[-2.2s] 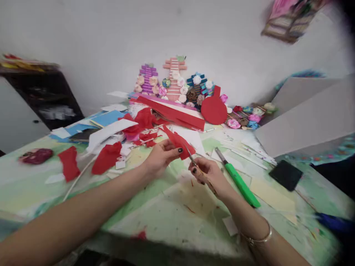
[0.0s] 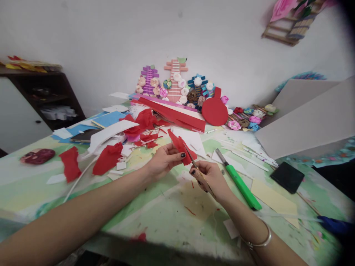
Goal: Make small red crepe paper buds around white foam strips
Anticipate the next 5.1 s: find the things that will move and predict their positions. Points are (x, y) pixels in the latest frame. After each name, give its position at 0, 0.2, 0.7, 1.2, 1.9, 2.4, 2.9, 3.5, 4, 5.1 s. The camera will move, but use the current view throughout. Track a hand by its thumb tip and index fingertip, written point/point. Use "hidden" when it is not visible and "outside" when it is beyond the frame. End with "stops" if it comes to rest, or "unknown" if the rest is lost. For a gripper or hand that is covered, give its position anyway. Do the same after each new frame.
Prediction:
small red crepe paper rectangle: (186, 156) (186, 156) (182, 157) (184, 165) (184, 172) (185, 174) (184, 172) (184, 170) (185, 167) (188, 162)
gold-handled scissors: (197, 170) (197, 170) (207, 162) (210, 173) (207, 177) (207, 177) (208, 173) (204, 170) (203, 169) (194, 173)
tapered red crepe paper scrap: (174, 138) (173, 138) (181, 138) (187, 146) (191, 153) (190, 155) (189, 149) (175, 173) stops
left hand: (187, 155)/(187, 149) (187, 155)/(186, 149) (186, 160)/(185, 152) (185, 169)/(187, 157) (186, 177)/(187, 165) (186, 177)/(188, 165) (186, 174)/(187, 161) (185, 172)/(187, 158) (188, 167)/(187, 163) (194, 170)/(188, 162)
right hand: (187, 170)/(192, 175) (187, 169)/(193, 176) (203, 165)/(202, 172) (203, 183)/(206, 182) (199, 187)/(202, 182) (200, 188)/(204, 184) (200, 182)/(206, 182) (197, 181)/(203, 177) (195, 175)/(201, 172) (195, 173)/(194, 169)

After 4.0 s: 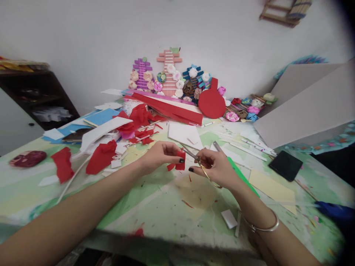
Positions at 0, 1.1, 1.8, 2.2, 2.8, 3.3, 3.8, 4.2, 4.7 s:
gold-handled scissors: (199, 162) (189, 166) (194, 167) (193, 167) (197, 164) (189, 163) (203, 161) (200, 162) (201, 166)
left hand: (184, 161)/(182, 158) (188, 164)/(183, 156) (185, 163)/(181, 159) (188, 166)/(184, 162) (188, 168)/(185, 165) (181, 173)/(185, 172) (187, 165)/(183, 162) (187, 163)/(183, 161) (185, 168)/(186, 163)
right hand: (191, 169)/(198, 165) (191, 166)/(189, 162) (187, 172)/(186, 150) (185, 174)/(184, 159) (187, 167)/(186, 160) (188, 169)/(188, 170) (193, 165)/(201, 167) (189, 165)/(196, 171) (193, 176)/(200, 171)

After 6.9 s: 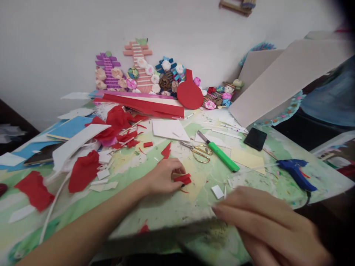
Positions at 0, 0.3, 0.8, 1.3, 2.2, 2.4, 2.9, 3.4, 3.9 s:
small red crepe paper rectangle: (183, 179) (182, 177) (177, 170) (174, 160) (173, 160) (175, 162) (179, 172) (181, 175) (181, 179)
small white foam strip: hidden (181, 177) (177, 173) (172, 163) (172, 163) (173, 164) (179, 174) (180, 176) (169, 166)
left hand: (180, 182)/(183, 178) (176, 173)/(181, 175) (173, 165)/(175, 167) (171, 158)/(170, 159) (171, 158)/(170, 158) (172, 161)/(173, 159) (178, 166)/(178, 164) (175, 166)/(178, 162) (175, 165)/(174, 167)

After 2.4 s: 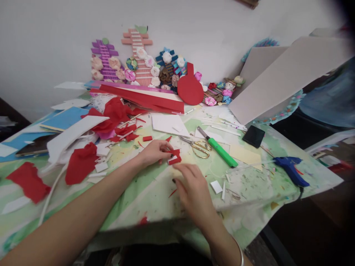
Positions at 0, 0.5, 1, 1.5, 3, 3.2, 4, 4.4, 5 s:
small red crepe paper rectangle: (175, 157) (179, 167) (180, 170) (181, 173) (184, 171) (184, 170) (184, 180) stops
small white foam strip: (173, 158) (178, 168) (179, 170) (169, 160) hidden hidden hidden hidden hidden
blue hot glue gun: (291, 168) (291, 168) (291, 168) (291, 168) hidden (349, 155) (218, 169) (203, 170) (204, 171)
tapered red crepe paper scrap: (169, 139) (169, 139) (169, 139) (169, 139) (169, 139) (169, 139) (169, 139) (160, 143) (158, 142)
left hand: (172, 155)/(173, 153) (178, 160)/(178, 158) (175, 160)/(178, 157) (175, 159)/(174, 161) (179, 170)/(181, 168) (178, 170)/(181, 169) (184, 191)/(186, 175) (167, 156)/(160, 153) (168, 154)/(164, 149)
right hand: (179, 179)/(170, 168) (186, 175)/(181, 178) (192, 186)/(185, 187) unknown

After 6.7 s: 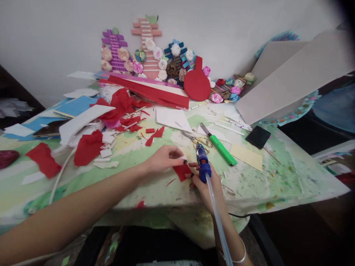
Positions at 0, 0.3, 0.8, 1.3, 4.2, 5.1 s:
small white foam strip: (183, 158) (182, 155) (182, 150) (182, 149) (182, 149) (181, 152)
blue hot glue gun: (203, 163) (204, 163) (214, 164) (219, 171) hidden (209, 178)
left hand: (185, 163)/(183, 161) (179, 146)/(177, 143) (184, 154)/(184, 149) (184, 155)/(183, 147) (184, 155)/(179, 148) (185, 158)/(180, 150)
right hand: (194, 176)/(194, 166) (193, 174)/(195, 165) (198, 173)/(198, 167) (204, 174)/(197, 179) unknown

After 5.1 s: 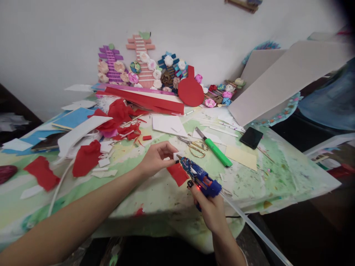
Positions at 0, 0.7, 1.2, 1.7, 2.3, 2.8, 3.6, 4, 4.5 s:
small white foam strip: (177, 157) (177, 157) (177, 154) (176, 151) (176, 148) (177, 148) (182, 154) (182, 153) (204, 142)
blue hot glue gun: (201, 179) (203, 178) (208, 177) (209, 181) (281, 154) (278, 155) (270, 158) stops
left hand: (181, 162)/(176, 155) (179, 163)/(176, 156) (180, 160)/(175, 154) (179, 157)/(173, 150) (178, 156)/(172, 149) (178, 154)/(174, 147) (183, 159)/(179, 154) (182, 159)/(178, 154) (168, 162)/(168, 161)
right hand: (191, 183)/(188, 181) (193, 181)/(190, 182) (196, 180)/(195, 180) (195, 184)/(196, 189) (268, 160)/(283, 164) unknown

